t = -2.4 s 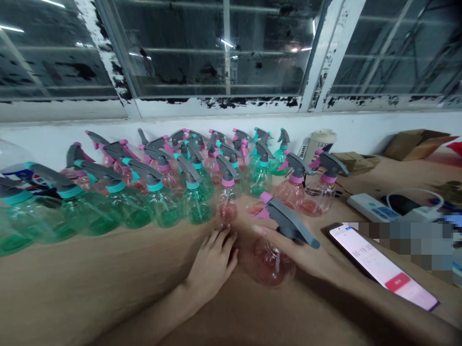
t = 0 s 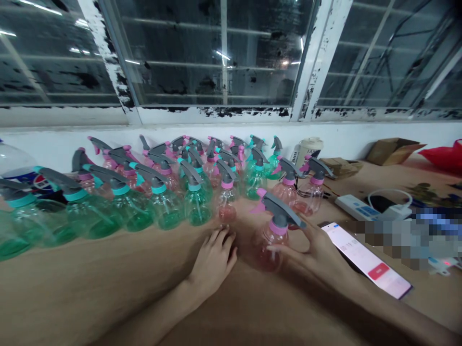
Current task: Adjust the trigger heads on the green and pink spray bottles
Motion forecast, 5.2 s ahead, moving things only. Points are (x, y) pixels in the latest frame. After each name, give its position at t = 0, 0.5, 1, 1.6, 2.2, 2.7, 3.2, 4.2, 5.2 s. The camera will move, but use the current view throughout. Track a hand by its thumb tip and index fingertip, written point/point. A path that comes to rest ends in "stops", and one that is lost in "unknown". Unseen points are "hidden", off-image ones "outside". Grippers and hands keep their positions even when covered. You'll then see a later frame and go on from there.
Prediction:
pink spray bottle with grey trigger head: (271, 238) (255, 198) (254, 197) stops
pink spray bottle with grey trigger head: (284, 187) (284, 187) (284, 187) (285, 192) (304, 236) (305, 235) (288, 244) hidden (276, 227)
right hand: (272, 245)/(276, 221) (256, 196)/(264, 187) (262, 194)/(268, 184) (282, 190)/(288, 184) (296, 246)/(298, 215) (289, 215)/(280, 198) (269, 229)/(268, 230) unknown

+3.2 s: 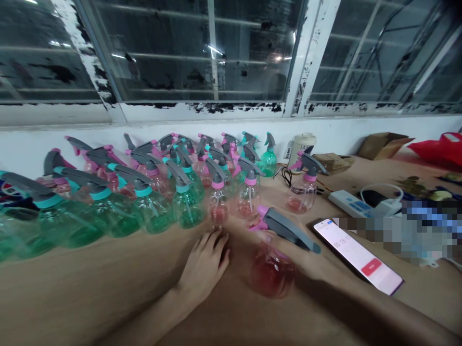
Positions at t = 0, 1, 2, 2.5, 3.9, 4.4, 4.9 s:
pink spray bottle with grey trigger head: (274, 259) hidden (262, 243) (274, 237) hidden hidden (278, 231)

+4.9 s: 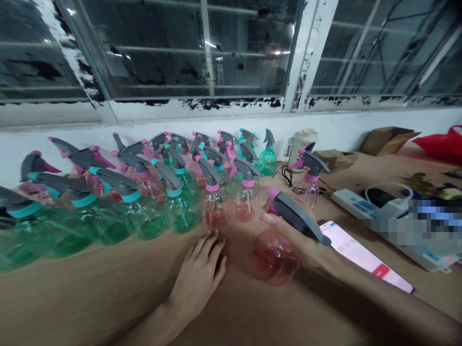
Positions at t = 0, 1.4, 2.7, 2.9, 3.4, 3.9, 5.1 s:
pink spray bottle with grey trigger head: (278, 246) (277, 248) (287, 225) (282, 206) (274, 192) stops
pink spray bottle with grey trigger head: (306, 189) (306, 189) (306, 189) (306, 189) (306, 189) (306, 189) (302, 251)
right hand: (265, 218)/(267, 227) (266, 218)/(266, 226) (291, 223)/(292, 205) (286, 201)/(288, 194) (275, 186)/(280, 180) (324, 187)/(328, 187) (290, 245)/(294, 225)

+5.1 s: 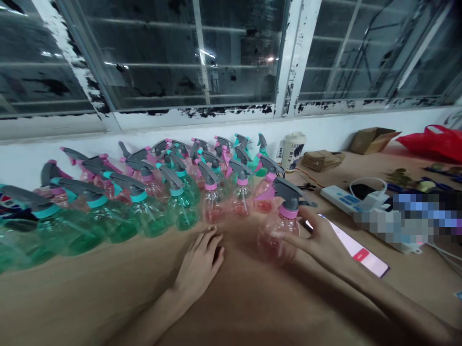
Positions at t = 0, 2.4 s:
pink spray bottle with grey trigger head: (281, 229) (252, 236)
right hand: (278, 232)/(282, 217) (248, 229)/(257, 232)

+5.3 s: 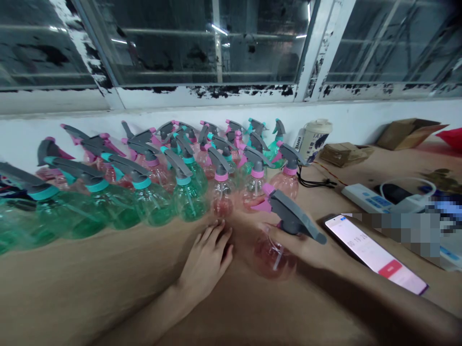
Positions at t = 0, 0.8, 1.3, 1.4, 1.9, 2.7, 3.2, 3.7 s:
pink spray bottle with grey trigger head: hidden (278, 243) (284, 247) (286, 248) (292, 252) (282, 252) stops
left hand: (229, 245)/(232, 231) (229, 247)/(237, 236) (237, 257)/(248, 250) (237, 258)/(247, 249) (231, 249)/(236, 233) stops

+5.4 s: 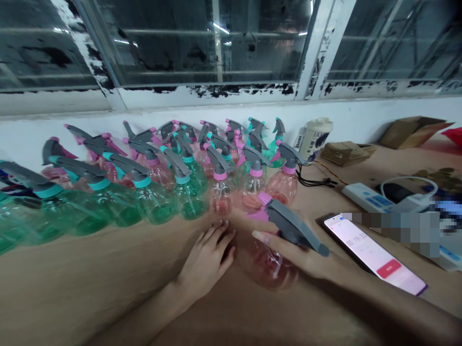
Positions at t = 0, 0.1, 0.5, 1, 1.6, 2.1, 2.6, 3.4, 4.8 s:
pink spray bottle with grey trigger head: hidden hidden (278, 254) (277, 255) (277, 255) (279, 259) (278, 260) (326, 181) hidden
left hand: (230, 248)/(234, 234) (230, 248)/(234, 233) (230, 248)/(234, 234) (230, 249)/(234, 233) (230, 248)/(235, 234) (230, 247)/(235, 233) (229, 247)/(234, 233) (229, 244)/(235, 233) outside

